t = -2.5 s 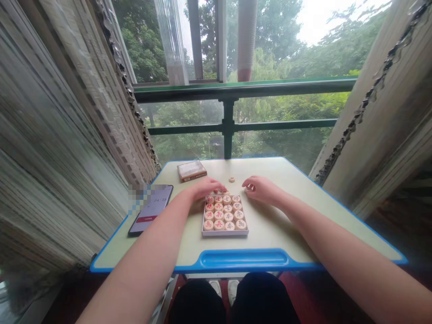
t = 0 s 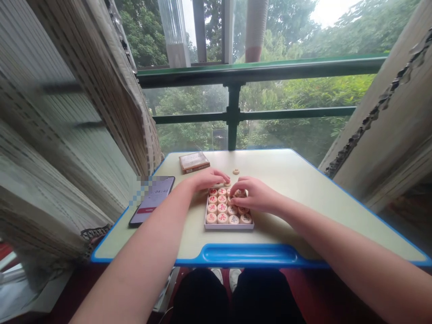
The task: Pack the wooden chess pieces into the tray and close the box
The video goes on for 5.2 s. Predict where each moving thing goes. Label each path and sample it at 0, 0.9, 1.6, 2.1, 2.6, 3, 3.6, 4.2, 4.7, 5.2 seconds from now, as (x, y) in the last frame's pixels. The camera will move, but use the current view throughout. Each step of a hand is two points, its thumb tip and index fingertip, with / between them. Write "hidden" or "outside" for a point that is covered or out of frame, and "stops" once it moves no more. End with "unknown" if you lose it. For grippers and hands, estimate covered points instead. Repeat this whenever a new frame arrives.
round wooden chess piece: (236, 171) (236, 171) (236, 171) (236, 171) (236, 171) (236, 171) (236, 171) (238, 174) (244, 178) (248, 181)
round wooden chess piece: (227, 183) (225, 184) (222, 181) (221, 182) (220, 181) (218, 181) (226, 173) (225, 172) (225, 171) (223, 181)
left hand: (224, 183)/(231, 184) (226, 183)/(225, 182) (225, 179)/(224, 177) (224, 181)/(221, 179) (223, 179)/(220, 179) (223, 178)/(219, 179) (230, 170)/(226, 171) (227, 171)/(224, 168) (228, 170)/(226, 169) (225, 178)/(224, 175)
right hand: (233, 201)/(230, 198) (234, 198)/(229, 199) (246, 172)/(243, 170) (247, 169)/(243, 166) (246, 196)/(240, 196) (248, 198)/(239, 201) (247, 183)/(240, 174) (241, 177)/(235, 175) (244, 178)/(243, 178) (250, 180)/(246, 179)

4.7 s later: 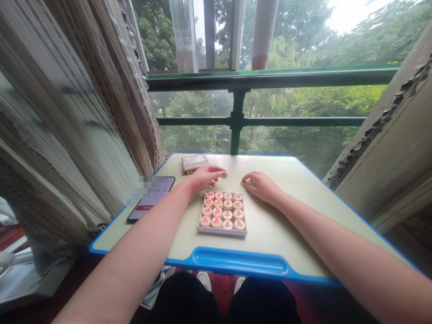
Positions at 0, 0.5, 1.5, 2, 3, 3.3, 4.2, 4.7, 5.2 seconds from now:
round wooden chess piece: (243, 183) (248, 186) (227, 207) (227, 212) (227, 212) (227, 212) hidden hidden hidden
round wooden chess piece: (224, 175) (222, 184) (223, 184) (224, 184) (233, 182) (235, 185) (228, 220) (233, 214) hidden
left hand: (226, 173)/(226, 172) (224, 182)/(224, 178) (226, 183)/(225, 183) (226, 183)/(226, 182) (233, 180)/(234, 177) (232, 177)/(234, 176) (227, 175)/(226, 178) (226, 173)/(226, 177) (221, 185)/(228, 180)
right hand: (243, 183)/(243, 182) (249, 185)/(245, 183) (231, 209)/(229, 206) (228, 214)/(226, 212) (237, 189)/(235, 181) (237, 190)/(236, 184) (233, 226)/(230, 219) (233, 225)/(226, 208) (237, 238)/(225, 187)

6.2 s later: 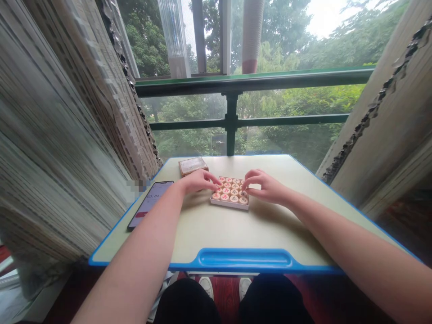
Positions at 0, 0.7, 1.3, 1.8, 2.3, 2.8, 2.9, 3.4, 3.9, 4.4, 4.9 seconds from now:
tray of chess pieces: (231, 193) (231, 193) (231, 193) (230, 192) (232, 189) (232, 189) (232, 187) (234, 183) (234, 187) stops
left hand: (218, 190)/(221, 186) (220, 191)/(220, 187) (219, 191)/(220, 187) (218, 188)/(220, 178) (220, 203)/(222, 170) (221, 205)/(223, 170) (223, 204)/(223, 170) (225, 199)/(224, 168) (223, 202)/(224, 171) (223, 202)/(225, 172) (224, 202)/(228, 178)
right hand: (246, 190)/(242, 191) (247, 191)/(242, 191) (246, 189)/(241, 188) (245, 213)/(236, 176) (247, 205)/(239, 173) (247, 204)/(242, 172) (247, 203)/(242, 171) (247, 198)/(241, 168) (248, 201)/(240, 170) (247, 202)/(240, 171) (247, 203)/(237, 177)

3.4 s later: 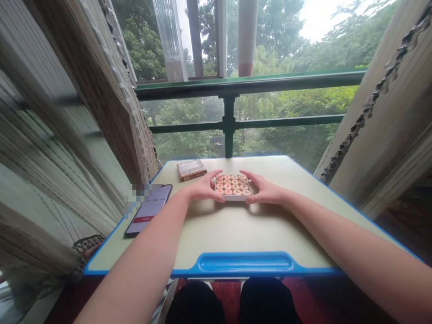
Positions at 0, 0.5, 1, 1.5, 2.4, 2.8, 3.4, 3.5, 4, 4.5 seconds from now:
printed box lid: (192, 169) (192, 169) (192, 169) (192, 169) (192, 169) (196, 173) (205, 175) (206, 174) (207, 158) (202, 164)
left hand: (224, 202)/(223, 170) (223, 205)/(223, 174) (223, 206)/(224, 175) (224, 206)/(227, 181) (203, 180)/(199, 171) (214, 180)/(199, 170) (210, 182)/(207, 174) (210, 179)/(208, 174) (199, 158)/(205, 158) (186, 160)/(194, 161)
right hand: (247, 201)/(240, 170) (247, 204)/(239, 172) (247, 205)/(238, 174) (247, 206)/(236, 180) (247, 205)/(239, 175) (249, 202)/(240, 175) (247, 195)/(246, 170) (247, 193)/(247, 170) (246, 192)/(249, 170) (246, 193)/(249, 167)

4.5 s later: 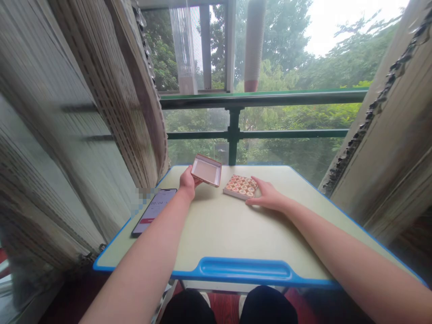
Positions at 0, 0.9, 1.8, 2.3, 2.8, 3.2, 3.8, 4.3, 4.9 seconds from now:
tray of chess pieces: (240, 188) (235, 196) (232, 203) stops
printed box lid: (207, 170) (212, 169) (232, 174) (241, 189) (246, 181) (226, 168) (236, 183) (228, 166) (235, 172)
left hand: (192, 166)/(199, 167) (198, 166)/(206, 165) (214, 166)/(226, 167) (218, 165)/(222, 170) (231, 181)/(231, 171) (216, 169)/(208, 160) (206, 159)/(224, 172) (215, 167)/(221, 167) (228, 188)/(233, 181)
right hand: (247, 200)/(252, 175) (247, 211)/(245, 180) (246, 184)/(241, 174) (251, 183)/(246, 177) (257, 182)/(251, 169) (244, 191)/(248, 166) (254, 181)/(247, 173) (250, 181)/(242, 181) (252, 176)/(251, 182)

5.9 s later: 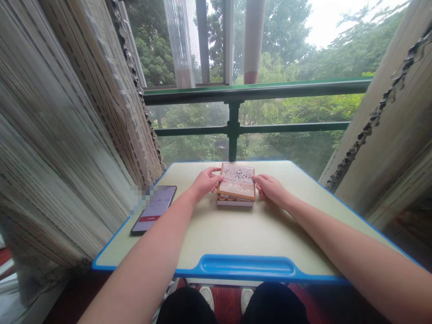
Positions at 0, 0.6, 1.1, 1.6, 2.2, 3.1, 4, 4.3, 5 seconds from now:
printed box lid: (237, 181) (235, 187) (235, 188) (235, 191) (236, 191) (236, 191) (234, 184) stops
left hand: (225, 177)/(223, 169) (222, 183)/(220, 179) (221, 185)/(220, 184) (221, 187)/(220, 184) (221, 188)/(219, 184) (226, 191)/(222, 194) (225, 185)/(223, 175) (226, 184)/(223, 176) (226, 188)/(230, 176)
right hand: (252, 177)/(256, 184) (249, 182)/(253, 193) (249, 183)/(254, 196) (248, 186)/(253, 196) (247, 188)/(251, 194) (247, 189)/(252, 197) (244, 190)/(246, 188) (245, 188)/(248, 186) (246, 187)/(246, 184)

